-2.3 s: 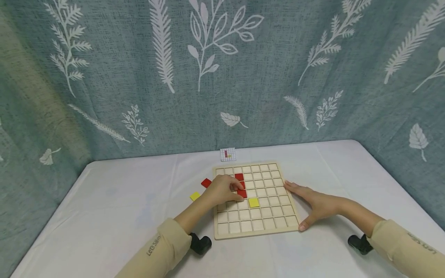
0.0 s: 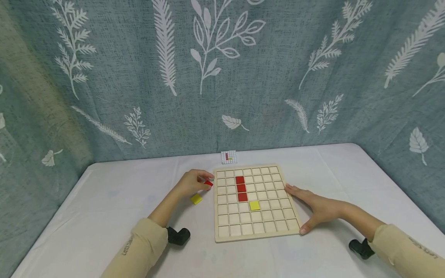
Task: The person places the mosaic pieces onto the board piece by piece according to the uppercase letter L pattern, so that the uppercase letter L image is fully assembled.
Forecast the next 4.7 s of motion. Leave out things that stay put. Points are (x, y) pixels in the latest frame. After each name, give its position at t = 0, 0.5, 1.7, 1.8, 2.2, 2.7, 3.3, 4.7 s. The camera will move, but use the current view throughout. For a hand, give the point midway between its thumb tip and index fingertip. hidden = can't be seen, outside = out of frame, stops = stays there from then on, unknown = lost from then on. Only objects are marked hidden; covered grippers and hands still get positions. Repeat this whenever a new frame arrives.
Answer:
red square mosaic tile: (208, 183) (207, 182) (203, 186) (203, 185) (201, 184) (209, 184) (229, 197) (244, 206)
left hand: (204, 182) (205, 182) (196, 186) (196, 185) (195, 184) (202, 185) (222, 196) (236, 207)

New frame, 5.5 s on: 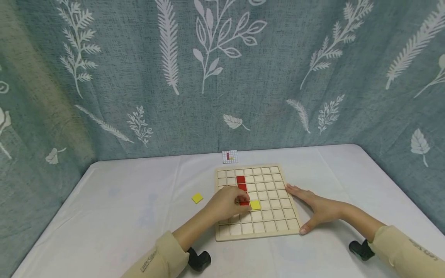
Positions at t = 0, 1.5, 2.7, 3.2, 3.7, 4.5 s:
left hand: (241, 204) (189, 190) (191, 199) (188, 201) (189, 202) (191, 197)

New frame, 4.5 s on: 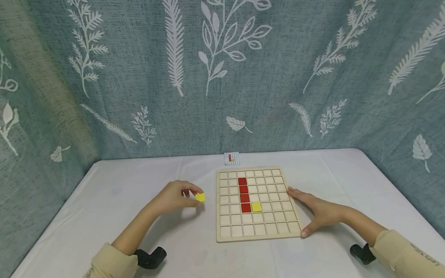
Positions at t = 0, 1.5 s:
yellow square mosaic tile: (200, 198) (260, 199)
left hand: (194, 197) (253, 200)

